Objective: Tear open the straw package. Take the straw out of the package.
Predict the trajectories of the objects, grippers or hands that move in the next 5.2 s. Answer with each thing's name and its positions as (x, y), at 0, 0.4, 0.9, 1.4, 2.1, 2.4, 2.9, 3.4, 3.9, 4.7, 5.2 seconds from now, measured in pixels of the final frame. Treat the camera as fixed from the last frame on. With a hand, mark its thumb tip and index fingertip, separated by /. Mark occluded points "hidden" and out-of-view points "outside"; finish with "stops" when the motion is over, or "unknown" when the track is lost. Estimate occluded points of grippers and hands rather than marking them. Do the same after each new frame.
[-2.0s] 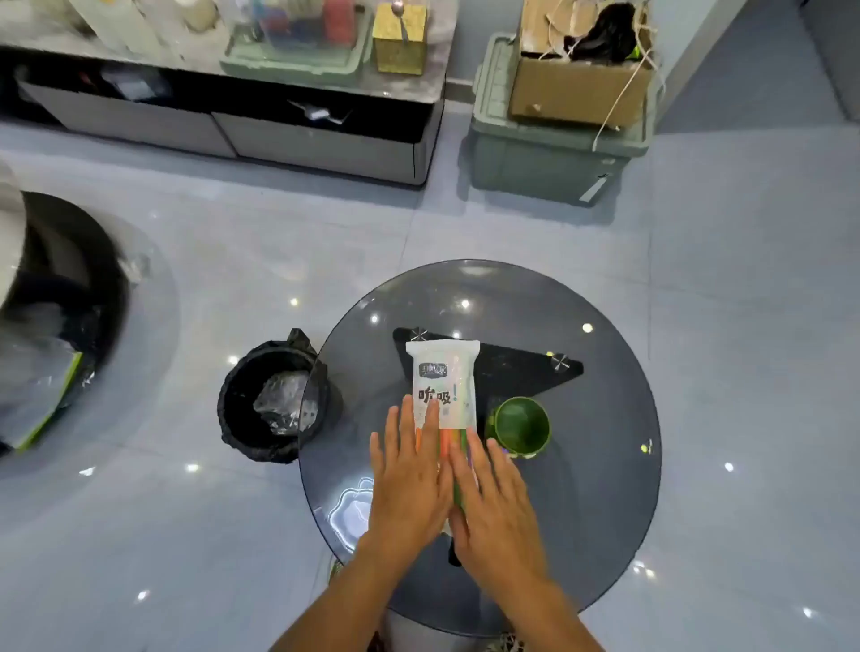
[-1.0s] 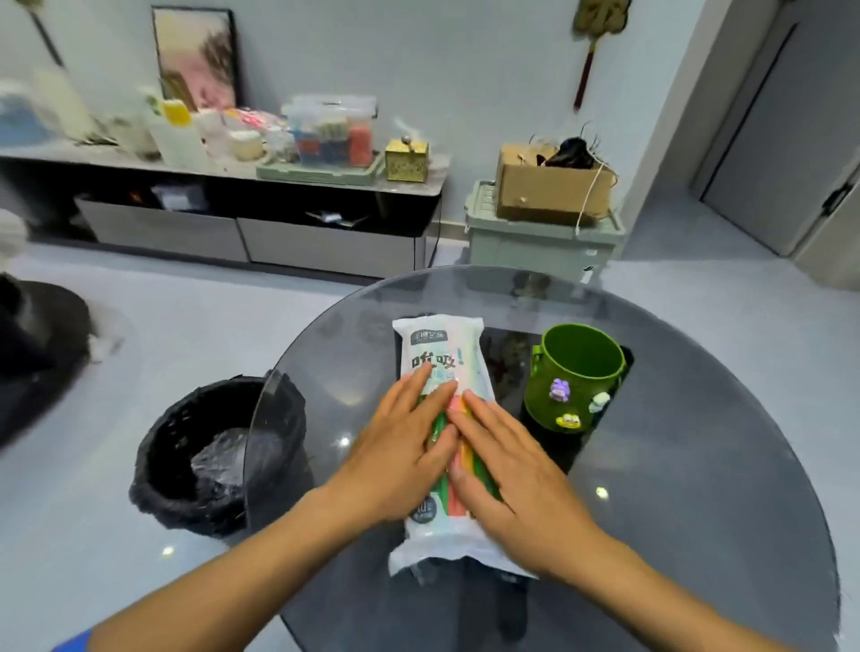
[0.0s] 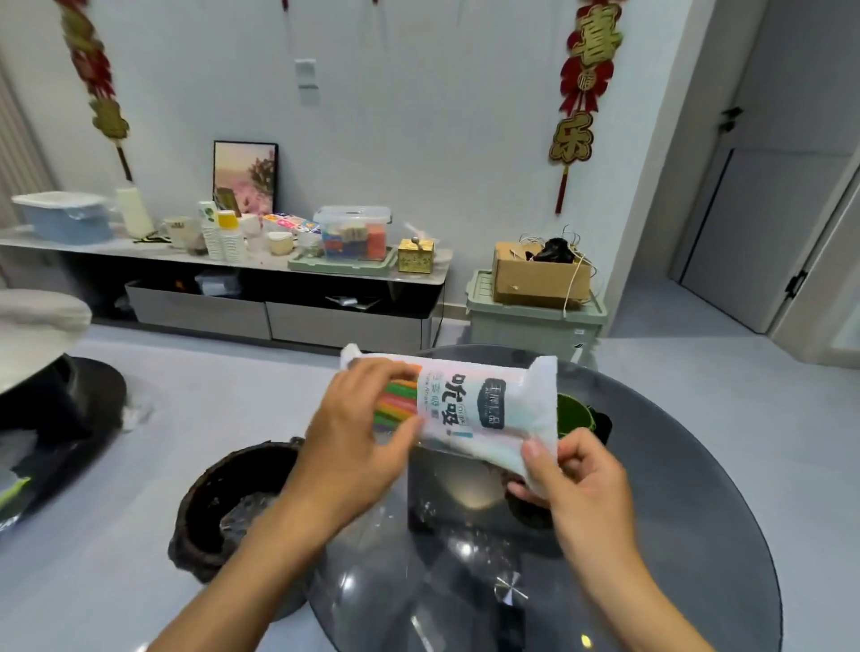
white plastic straw package: (450, 403) (475, 405) (471, 402) (477, 403) (467, 427) (445, 467) (449, 443) (477, 336) (405, 328) (368, 371) (345, 411)
bunch of colorful straws: hidden hidden hidden hidden hidden hidden hidden hidden hidden (462, 467) (538, 484)
left hand: (421, 422)/(417, 377) (508, 458)/(499, 451) (488, 458)/(479, 465) (480, 445)/(467, 454) (448, 472)/(466, 450) (407, 491)/(421, 489) (419, 474)/(423, 464) (428, 401)/(438, 393) (450, 415)/(437, 395) (419, 409)/(414, 406) (405, 427)/(405, 430)
right hand: (525, 445)/(543, 468) (517, 454)/(517, 458) (501, 460)/(511, 479) (508, 441)/(539, 413) (515, 472)/(503, 458) (516, 502)/(524, 529) (484, 489)/(482, 494) (508, 420)/(500, 422) (516, 418)/(507, 407) (487, 488)/(499, 501) (610, 531)/(623, 537)

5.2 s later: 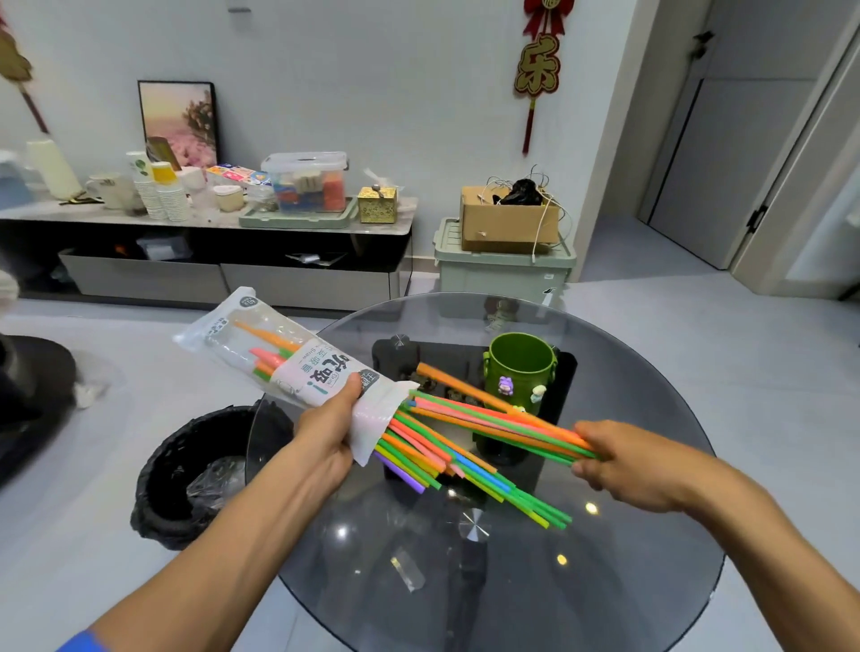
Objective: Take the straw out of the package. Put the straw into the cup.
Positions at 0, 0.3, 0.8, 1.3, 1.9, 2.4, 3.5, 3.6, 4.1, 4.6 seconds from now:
white plastic straw package: (296, 366) (335, 375) (340, 368) stops
bunch of colorful straws: (500, 423) (572, 373) (424, 393) (460, 423) (479, 423) (430, 412) (491, 246) (519, 258) (572, 307) (580, 310)
left hand: (363, 378)/(364, 382) (378, 388)/(387, 404) (463, 432)/(479, 373) (497, 414)/(523, 412) (484, 406)/(513, 396) (485, 377)/(443, 424) (514, 209)/(503, 265) (539, 220)/(528, 268) (555, 281)/(569, 304) (546, 389)/(509, 318)
right hand: (571, 462)/(583, 467) (626, 445)/(636, 451) (543, 413)/(530, 413) (467, 390)/(461, 385) (509, 365)/(493, 373) (524, 347)/(531, 383) (615, 208)/(609, 267) (594, 229)/(589, 278) (552, 281)/(546, 281) (542, 294)/(555, 293)

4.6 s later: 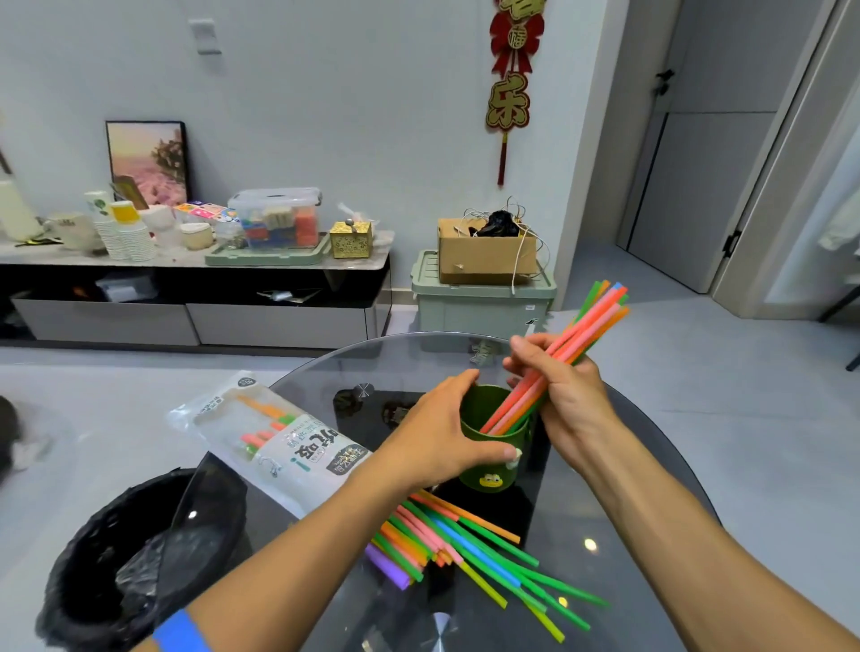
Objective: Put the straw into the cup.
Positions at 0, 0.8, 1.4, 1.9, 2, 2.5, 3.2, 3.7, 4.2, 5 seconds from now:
white plastic straw package: (285, 448) (271, 467) (279, 456) (281, 452) (282, 452) (283, 446) stops
bunch of colorful straws: (551, 366) (539, 379) stops
bunch of colorful straws: hidden (467, 574) (466, 564) (605, 502) (634, 477) (603, 443) (303, 311) (346, 382) (421, 482) (484, 418)
left hand: (519, 456)/(476, 368) (375, 555)/(400, 519) (382, 540)/(390, 476) (398, 507)/(397, 449) (401, 504)/(399, 448) (380, 477)/(363, 418) (378, 366)/(344, 438) (438, 434)/(392, 464) (480, 484)/(487, 476) (499, 502)/(483, 520)
right hand: (510, 343)/(525, 342) (423, 506)/(432, 511) (416, 512)/(430, 512) (564, 497)/(573, 501) (596, 479)/(616, 491) (589, 460)/(615, 476) (570, 376)/(564, 338) (452, 447)/(446, 404) (374, 456)/(379, 447) (397, 401)/(462, 473)

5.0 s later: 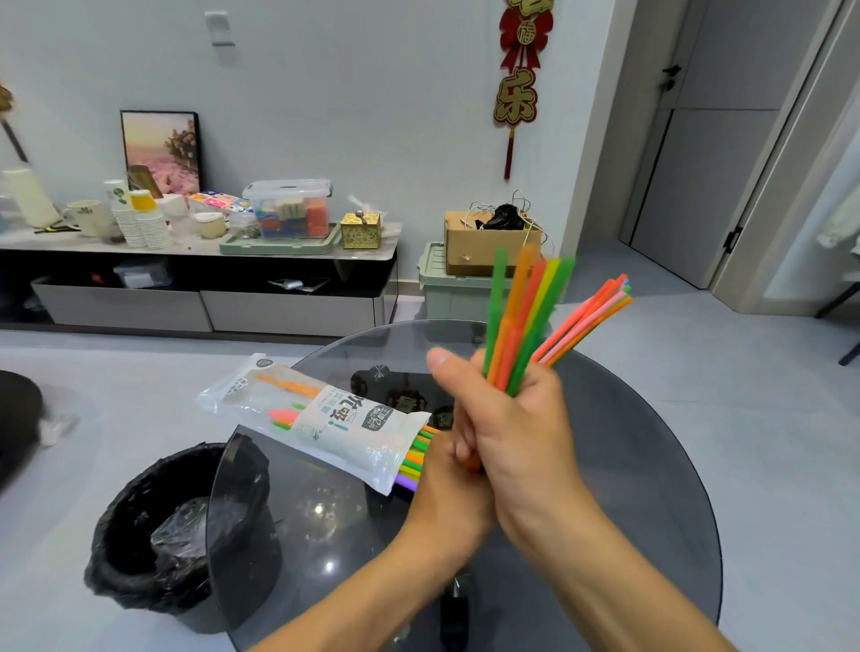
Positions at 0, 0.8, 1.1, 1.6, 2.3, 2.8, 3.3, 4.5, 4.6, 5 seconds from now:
bunch of colorful straws: (500, 383) (614, 326) (573, 339) (556, 346) (571, 355) stops
bunch of colorful straws: hidden hidden hidden hidden (471, 469) (455, 477) (524, 464) (530, 492) (530, 490) (633, 456)
left hand: (510, 457)/(497, 471) (526, 425)/(474, 346) (542, 422)/(492, 355) (536, 435)/(512, 366) (414, 511)/(419, 452) (413, 519)/(413, 476) (412, 490)/(410, 456) (392, 500)/(416, 438) (393, 497)/(417, 434) (396, 487)/(403, 402)
right hand: (430, 365)/(484, 422) (614, 274)/(605, 324) (544, 314)/(544, 346) (496, 362)/(507, 360) (498, 465)/(500, 461) (436, 472)/(449, 467) (518, 474)/(519, 465) (507, 504)/(521, 485) (494, 496)/(506, 478) (615, 473)/(646, 492)

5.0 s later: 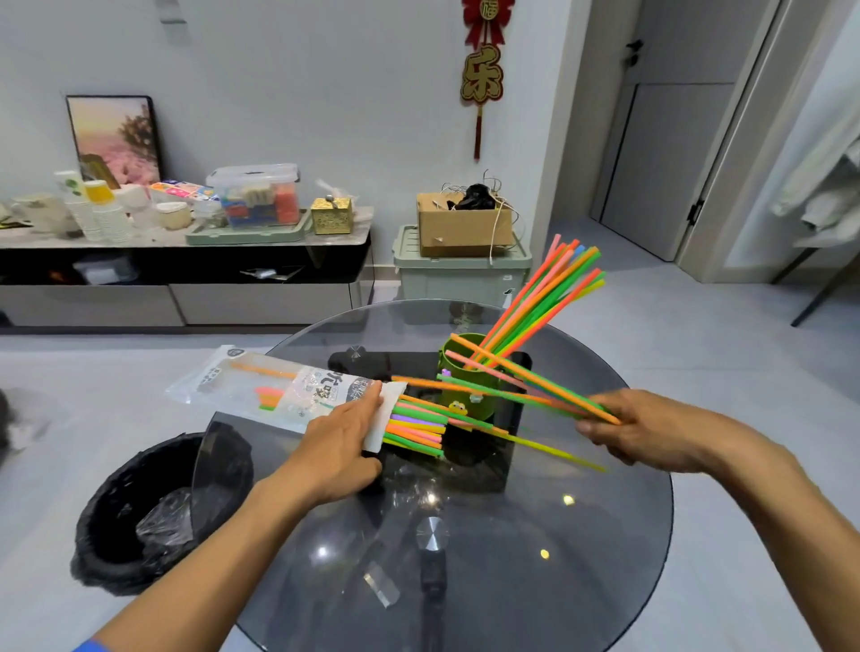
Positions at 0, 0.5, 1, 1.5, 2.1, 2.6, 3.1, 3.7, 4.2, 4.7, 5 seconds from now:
bunch of colorful straws: (591, 411) (518, 431) (351, 212) (360, 326) (450, 358) (515, 328) (537, 298) (533, 310) (512, 289) (485, 303) (488, 304)
left hand: (375, 457)/(378, 377) (387, 425)/(414, 343) (369, 269)/(333, 339) (409, 299)/(399, 331) (473, 408)/(475, 374) (481, 418)/(460, 401) (439, 401)/(429, 379) (411, 394)/(409, 372) (435, 419)/(444, 380) (428, 420)/(434, 382) (431, 420)/(437, 384)
right hand: (575, 427)/(602, 442) (492, 427)/(483, 416) (492, 358)/(475, 338) (477, 384)/(452, 363) (412, 365)/(422, 346) (497, 309)/(481, 332) (510, 290)/(508, 304) (511, 331)/(534, 351) (480, 285)/(492, 271) (444, 321)/(457, 310) (451, 323)/(456, 316)

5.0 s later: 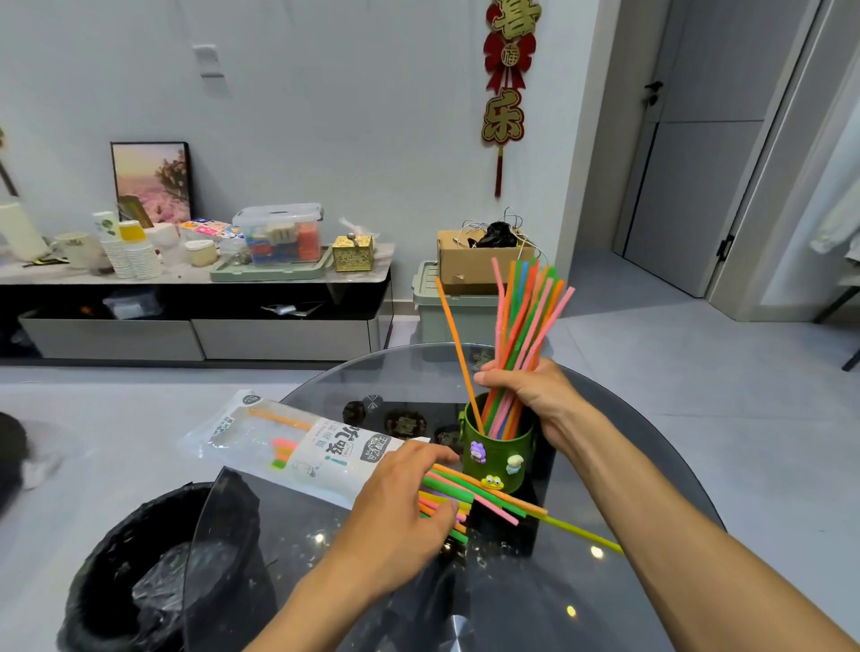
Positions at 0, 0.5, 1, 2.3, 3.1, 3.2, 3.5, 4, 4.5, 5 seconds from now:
white plastic straw package: (306, 449) (306, 449) (306, 449) (306, 449) (314, 482) (312, 480) (312, 475) (315, 466) (299, 467) (225, 483)
bunch of colorful straws: (517, 359) (535, 358) (545, 366) (558, 380) (551, 383) stops
bunch of colorful straws: hidden hidden hidden hidden (453, 565) (453, 565) (458, 543) (444, 524) (440, 520) (521, 484)
left hand: (455, 497)/(462, 454) (503, 423)/(501, 348) (518, 466)/(484, 395) (508, 467)/(474, 392) (326, 600)/(414, 480) (325, 583)/(421, 477) (375, 568)/(432, 463) (383, 535)/(419, 451) (364, 534)/(398, 446) (324, 527)/(343, 437)
right hand: (477, 380)/(483, 371) (489, 378)/(494, 357) (502, 381)/(512, 365) (511, 426)/(510, 383) (531, 567)/(525, 569) (506, 566)/(500, 576) (474, 545)/(477, 546) (450, 536)/(459, 520) (483, 546)/(470, 513) (562, 509)/(575, 516)

